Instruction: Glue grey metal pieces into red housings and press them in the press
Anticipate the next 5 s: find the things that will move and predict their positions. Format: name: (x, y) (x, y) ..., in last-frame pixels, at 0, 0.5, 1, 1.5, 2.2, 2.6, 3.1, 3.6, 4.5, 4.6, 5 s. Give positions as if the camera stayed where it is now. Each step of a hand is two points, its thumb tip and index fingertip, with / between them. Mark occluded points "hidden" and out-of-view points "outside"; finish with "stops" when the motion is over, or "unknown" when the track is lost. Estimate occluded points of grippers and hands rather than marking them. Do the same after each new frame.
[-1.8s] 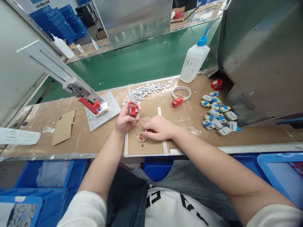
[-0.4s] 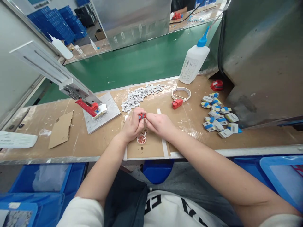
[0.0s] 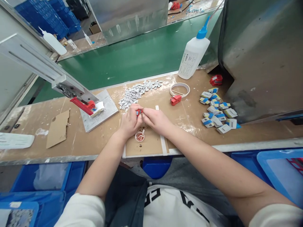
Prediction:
red plastic housing: (139, 113) (136, 111) (129, 108) (135, 108) (140, 113) (140, 112) (140, 113) (139, 111) (139, 110) (139, 109) (136, 107)
thin glue applicator stick: (143, 132) (143, 132) (143, 133) (142, 132) (147, 109) (147, 110) (147, 107) (147, 110) (147, 115) (145, 131) (143, 133)
left hand: (140, 115)/(141, 109) (137, 116)/(139, 108) (130, 108)/(130, 104) (142, 113)/(138, 103) (145, 120)/(143, 108) (145, 119)/(143, 107) (146, 121)/(143, 108) (145, 119)/(142, 107) (145, 117)/(141, 106) (144, 116)/(140, 105) (142, 114)/(137, 103)
right hand: (141, 116)/(145, 120) (142, 116)/(143, 121) (140, 135)/(149, 135) (142, 132)/(151, 133) (149, 105)/(156, 111) (149, 108)/(156, 112) (149, 105)/(155, 111) (149, 108)/(156, 112) (145, 118)/(154, 123) (142, 131)/(151, 134) (192, 100)/(197, 97)

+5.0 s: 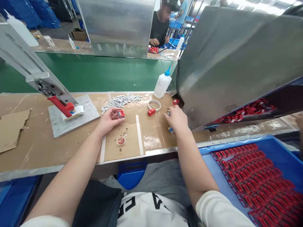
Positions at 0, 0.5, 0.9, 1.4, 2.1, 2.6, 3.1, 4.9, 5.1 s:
red plastic housing: (120, 114) (118, 114) (114, 119) (114, 120) (109, 114) (114, 116) (118, 117) (32, 123) (34, 120)
blue, white and yellow insert: (169, 112) (152, 110) (126, 114) (118, 117) (114, 112) (121, 118) (122, 120) hidden hidden
left hand: (126, 120)/(121, 111) (124, 120)/(122, 109) (110, 110)/(118, 121) (110, 109)/(117, 123) (110, 113)/(116, 114) (114, 118)/(117, 113) (118, 118)/(122, 115) (29, 114)/(44, 119) (41, 115)/(42, 118)
right hand: (163, 113)/(165, 112) (149, 114)/(150, 109) (124, 120)/(126, 112) (115, 122)/(117, 117) (118, 121)/(112, 110) (122, 114)/(126, 123) (122, 116)/(125, 124) (14, 61)/(18, 68) (55, 103)/(62, 96)

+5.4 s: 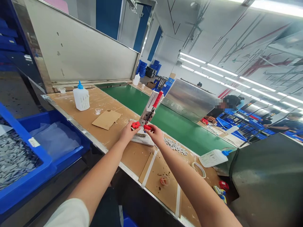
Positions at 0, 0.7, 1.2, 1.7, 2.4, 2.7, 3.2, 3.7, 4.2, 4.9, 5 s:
red plastic housing: (135, 125) (143, 127) (142, 128) (143, 127) (144, 128) (144, 128) (143, 128) (142, 128) (144, 126) stops
red plastic housing: (195, 174) (195, 174) (195, 174) (195, 174) (195, 174) (195, 174) (195, 174) (195, 174) (195, 174) (174, 159) (173, 160)
red housing with blue-white insert: (147, 127) (142, 154) (142, 154) (142, 154) (142, 154) (142, 154) (142, 154) (151, 153) (198, 137) stops
red press lever: (158, 99) (158, 99) (160, 111) (152, 129) (152, 127) (150, 130) (148, 126) stops
left hand: (141, 128)/(137, 126) (147, 133)/(145, 126) (146, 132)/(144, 126) (147, 133)/(146, 127) (147, 133)/(146, 127) (147, 133)/(146, 127) (145, 138)/(146, 126) (144, 137)/(145, 124) (137, 124)/(139, 120) (181, 154)/(177, 153) (180, 158)/(176, 156)
right hand: (145, 131)/(146, 128) (157, 100)/(160, 95) (155, 113)/(156, 110) (152, 131)/(148, 129) (152, 130)/(148, 127) (151, 136)/(146, 130) (153, 140)/(143, 131) (150, 158)/(148, 150) (194, 146)/(192, 144) (176, 161)/(178, 159) (175, 159)/(178, 162)

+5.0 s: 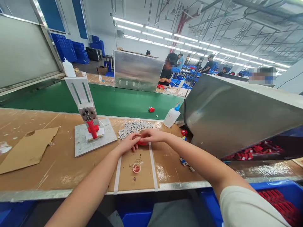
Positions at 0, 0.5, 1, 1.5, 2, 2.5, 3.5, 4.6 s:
red plastic housing: (142, 143) (137, 135) (131, 130) (130, 133) (132, 143) (130, 142) (134, 147) (131, 141)
thin glue applicator stick: (140, 164) (140, 164) (140, 164) (140, 163) (142, 163) (142, 161) (144, 148) (141, 164)
left hand: (144, 140)/(142, 137) (136, 129)/(139, 132) (137, 133)/(135, 129) (137, 135)/(132, 134) (140, 149)/(137, 137) (139, 146)/(133, 138) (139, 151)/(136, 146) (134, 147)/(134, 139)
right hand: (141, 143)/(145, 142) (155, 120)/(157, 118) (152, 129)/(151, 130) (140, 164)/(147, 166) (142, 164)/(151, 166) (143, 163)/(153, 164) (147, 146)/(154, 153) (149, 141)/(149, 142)

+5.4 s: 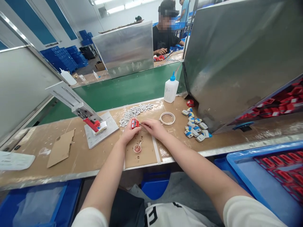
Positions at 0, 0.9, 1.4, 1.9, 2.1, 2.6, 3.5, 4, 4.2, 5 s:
red plastic housing: (134, 124) (138, 127) (135, 125) (137, 126) (138, 126) (138, 127) (139, 126) (138, 125) (138, 126) (138, 130)
small grey metal piece: (141, 125) (143, 122) (153, 121) (140, 124) (140, 124) hidden hidden hidden hidden hidden
right hand: (142, 125)/(139, 125) (142, 121)/(142, 121) (152, 120)/(151, 121) (141, 125)/(140, 125) (141, 125)/(140, 125) (142, 127)/(141, 128) (141, 129)/(142, 130) (141, 129)/(142, 131) (141, 129)/(143, 132) (141, 131)/(143, 135)

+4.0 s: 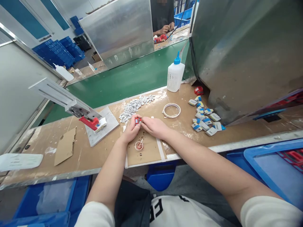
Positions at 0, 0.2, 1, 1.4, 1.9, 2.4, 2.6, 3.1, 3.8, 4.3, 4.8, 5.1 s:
red plastic housing: (138, 120) (138, 122) (138, 126) (137, 122) (138, 123) (134, 119) (130, 119) (134, 120) (140, 122) stops
thin glue applicator stick: (142, 142) (142, 142) (142, 142) (142, 142) (142, 142) (142, 142) (142, 142) (141, 142) (146, 121) stops
left hand: (139, 124)/(141, 118) (140, 125)/(141, 119) (140, 128)/(141, 124) (139, 125)/(140, 121) (140, 126)/(141, 120) (134, 122)/(136, 116) (129, 122)/(132, 116) (140, 123)/(138, 116) (146, 130)/(144, 119) stops
right hand: (141, 124)/(143, 126) (141, 124)/(144, 128) (142, 128)/(144, 131) (141, 124)/(144, 129) (142, 127)/(145, 129) (140, 123)/(143, 127) (140, 124)/(146, 128) (139, 143)/(147, 143) (148, 117)/(155, 122) (146, 118)/(153, 123) (147, 115)/(152, 120) (147, 115)/(154, 120)

